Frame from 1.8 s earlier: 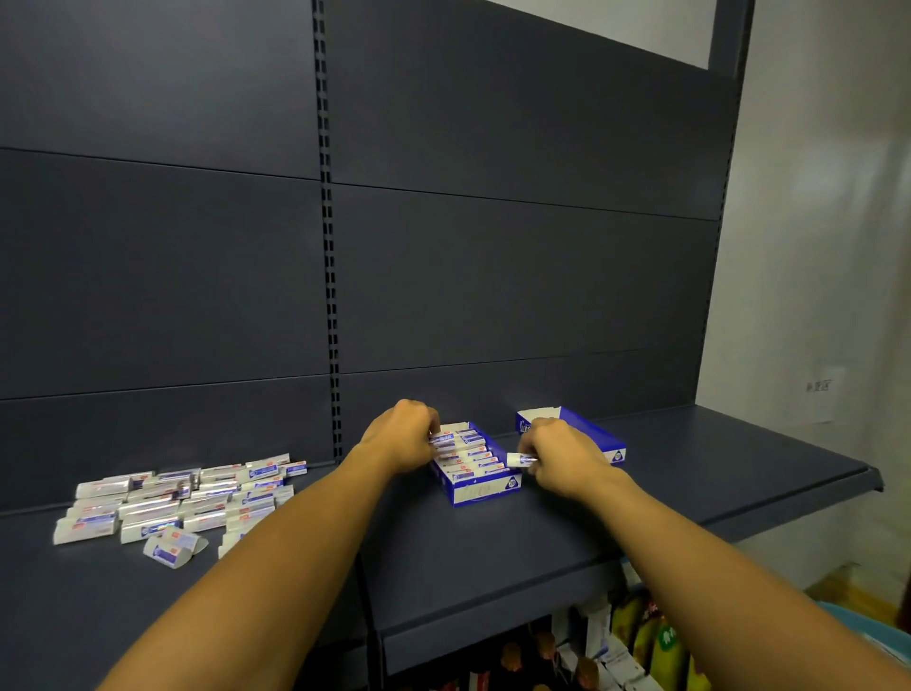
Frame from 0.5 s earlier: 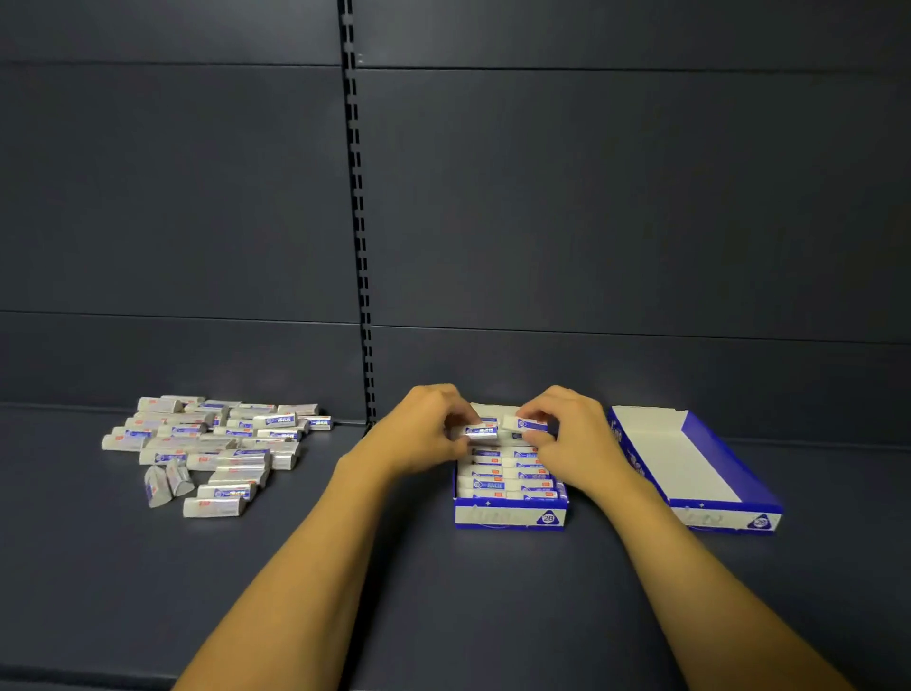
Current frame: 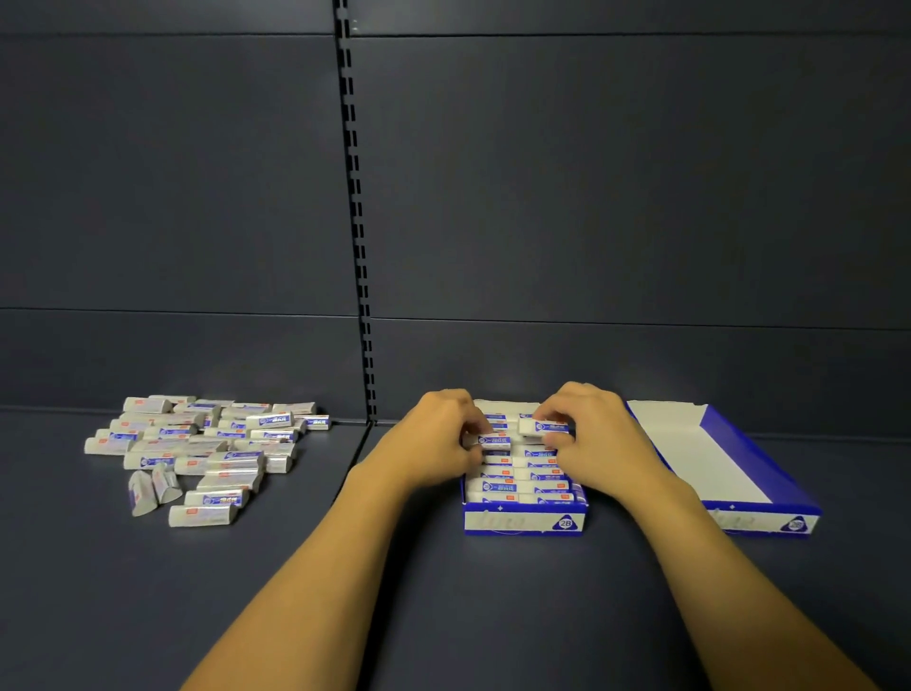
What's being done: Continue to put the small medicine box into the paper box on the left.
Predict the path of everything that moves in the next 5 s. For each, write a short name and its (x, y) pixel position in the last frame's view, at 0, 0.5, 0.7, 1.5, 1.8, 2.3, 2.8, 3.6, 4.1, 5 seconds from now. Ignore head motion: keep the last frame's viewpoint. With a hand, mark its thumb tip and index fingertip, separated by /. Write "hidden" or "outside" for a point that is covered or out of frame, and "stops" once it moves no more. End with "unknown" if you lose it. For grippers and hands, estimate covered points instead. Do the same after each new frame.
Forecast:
small white and blue medicine box: (542, 426) (546, 431) (535, 437) (534, 446) (526, 439) hidden hidden hidden hidden hidden
left hand: (480, 445)/(489, 426) (483, 444)/(493, 425) (482, 442)/(492, 427) (482, 442)/(492, 425) (469, 419)/(478, 406) (366, 421)/(374, 394) (147, 457)/(179, 425) (3, 467)/(35, 439) (20, 446)/(45, 437) (83, 447)/(89, 438)
right hand: (537, 436)/(534, 412) (536, 444)/(534, 416) (531, 447)/(524, 418) (527, 453)/(520, 425) (530, 436)/(529, 419) (496, 435)/(486, 414) (389, 445)/(374, 432) (240, 460)/(235, 441) (217, 422)/(208, 414) (194, 405)/(190, 397)

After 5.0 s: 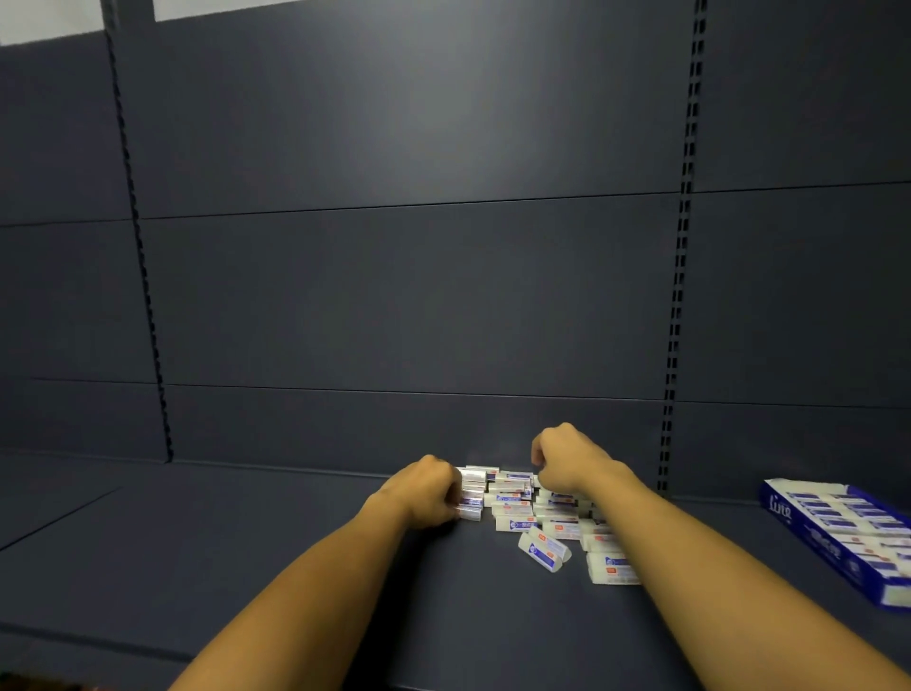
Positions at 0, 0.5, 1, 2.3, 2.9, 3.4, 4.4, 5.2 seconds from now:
small white and blue medicine box: (468, 509) (444, 505) (399, 492) (576, 499) (758, 570) (900, 627) (866, 514) (862, 521)
small white and blue medicine box: hidden (466, 502) (455, 500) (701, 530) outside outside outside (890, 515)
left hand: (453, 510)/(452, 501) (436, 510)/(442, 498) (386, 494)/(394, 488) (569, 505)/(575, 482) (724, 558)/(736, 557) (864, 614)/(865, 605) (852, 514)/(847, 492) (848, 523)/(843, 503)
right hand: (554, 475)/(539, 468) (522, 486)/(502, 479) (465, 512)/(463, 495) (717, 549)/(708, 534) outside outside outside (891, 531)/(873, 507)

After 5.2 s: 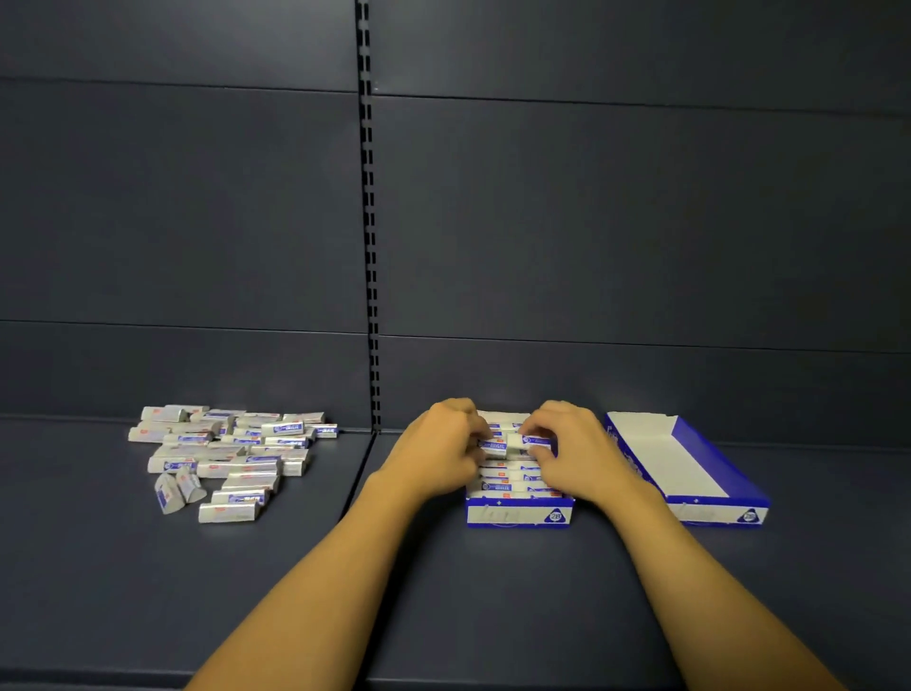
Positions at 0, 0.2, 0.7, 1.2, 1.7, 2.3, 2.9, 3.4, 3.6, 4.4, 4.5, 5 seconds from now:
small white and blue medicine box: (530, 440) (532, 443) (535, 450) (533, 453) (529, 460) (527, 459) hidden hidden hidden hidden hidden hidden
left hand: (480, 450)/(490, 431) (484, 449)/(494, 430) (491, 457)/(495, 435) (490, 455)/(498, 441) (491, 456)/(496, 440) (447, 434)/(456, 427) (284, 451)/(293, 440) (52, 507)/(83, 492) outside/(24, 492) (32, 443)/(65, 438) (46, 429)/(85, 422) (130, 410)/(149, 395)
right hand: (526, 455)/(520, 433) (529, 457)/(521, 433) (535, 460)/(525, 435) (531, 466)/(522, 439) (524, 468)/(516, 445) (532, 445)/(525, 427) (447, 470)/(442, 456) (320, 509)/(319, 496) (254, 524)/(255, 514) (214, 438)/(202, 428) (223, 426)/(211, 421) (257, 412)/(244, 408)

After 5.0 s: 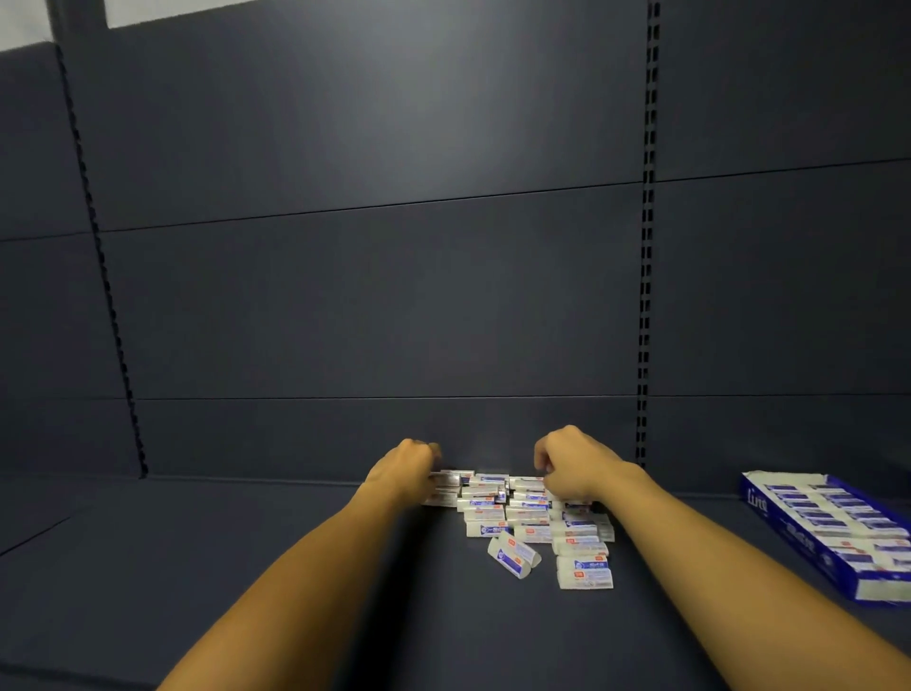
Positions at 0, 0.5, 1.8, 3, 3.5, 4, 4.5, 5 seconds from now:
small white and blue medicine box: (446, 479) (446, 479) (421, 471) (639, 506) (755, 555) (833, 548) (811, 498) (805, 475)
small white and blue medicine box: hidden hidden (483, 470) (775, 558) outside outside outside outside
left hand: (428, 475)/(435, 461) (428, 475)/(438, 467) (411, 480)/(415, 466) (628, 515)/(625, 500) (745, 565)/(738, 542) (826, 556)/(817, 528) (805, 503)/(796, 482) (799, 479)/(796, 464)
right hand: (562, 477)/(542, 472) (542, 476)/(526, 473) (494, 479)/(492, 473) (801, 580)/(794, 559) outside outside outside outside

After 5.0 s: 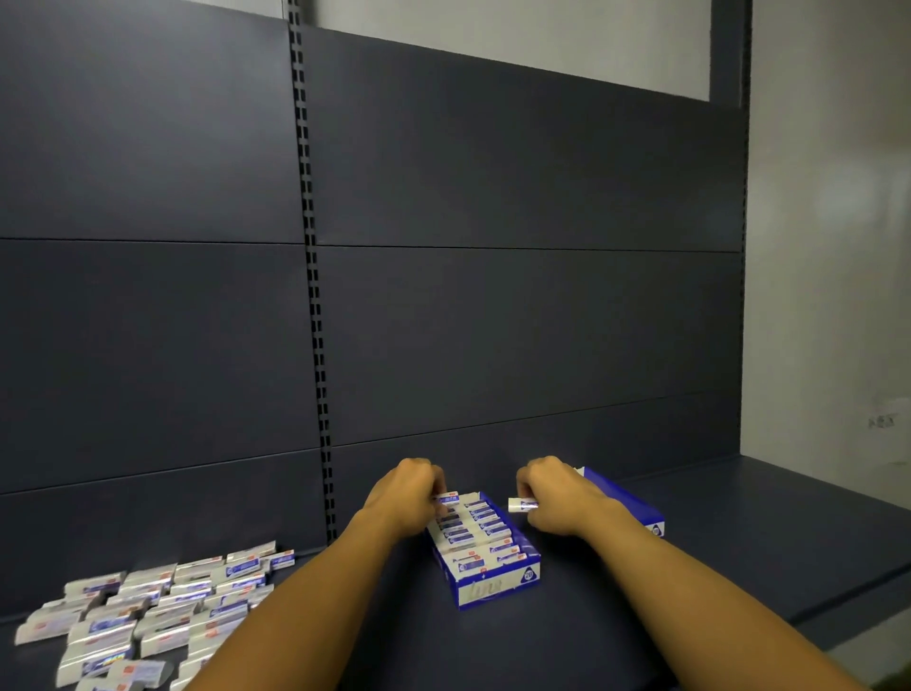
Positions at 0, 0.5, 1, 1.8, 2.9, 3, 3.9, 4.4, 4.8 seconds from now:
small white and blue medicine box: (447, 499) (457, 492) (451, 493) (467, 543) (469, 548) (468, 547) hidden hidden hidden
small white and blue medicine box: (522, 504) (517, 487) (505, 487) (498, 512) (497, 539) (497, 540) hidden hidden hidden
left hand: (441, 503)/(441, 491) (453, 493)/(451, 481) (449, 497)/(449, 489) (468, 543)/(464, 528) (469, 548)/(465, 531) (469, 548)/(465, 532) (326, 545)/(326, 557) (195, 610)/(196, 613) outside
right hand: (534, 512)/(525, 502) (529, 491)/(519, 483) (507, 493)/(500, 486) (498, 521)/(490, 507) (495, 546)/(480, 528) (495, 546)/(479, 528) (442, 530)/(430, 520) (391, 562)/(375, 555) (294, 614)/(285, 603)

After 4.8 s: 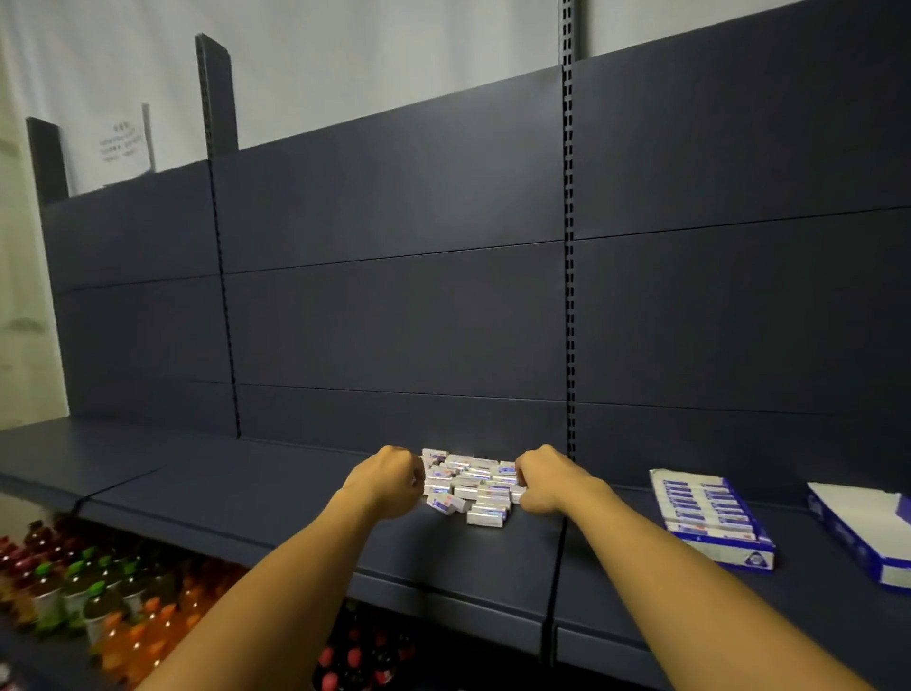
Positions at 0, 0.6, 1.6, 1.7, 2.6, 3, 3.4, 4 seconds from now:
small white and blue medicine box: (437, 486) (437, 486) (436, 487) (434, 487) (396, 469) (443, 476) (488, 483) (574, 517)
small white and blue medicine box: (441, 504) (441, 504) (441, 504) (441, 504) (435, 495) (491, 488) (560, 507) (701, 569)
left hand: (414, 477)/(416, 481) (397, 481)/(406, 479) (422, 496)/(430, 483) (421, 496)/(430, 484) (383, 476)/(382, 469) (426, 482)/(426, 471) (472, 491)/(481, 477) (551, 523)/(558, 510)
right hand: (531, 495)/(527, 489) (506, 479)/(497, 476) (479, 481)/(472, 480) (463, 491)/(461, 484) (440, 503)/(439, 491) (489, 501)/(488, 491) (561, 520)/(558, 511) (719, 587)/(708, 567)

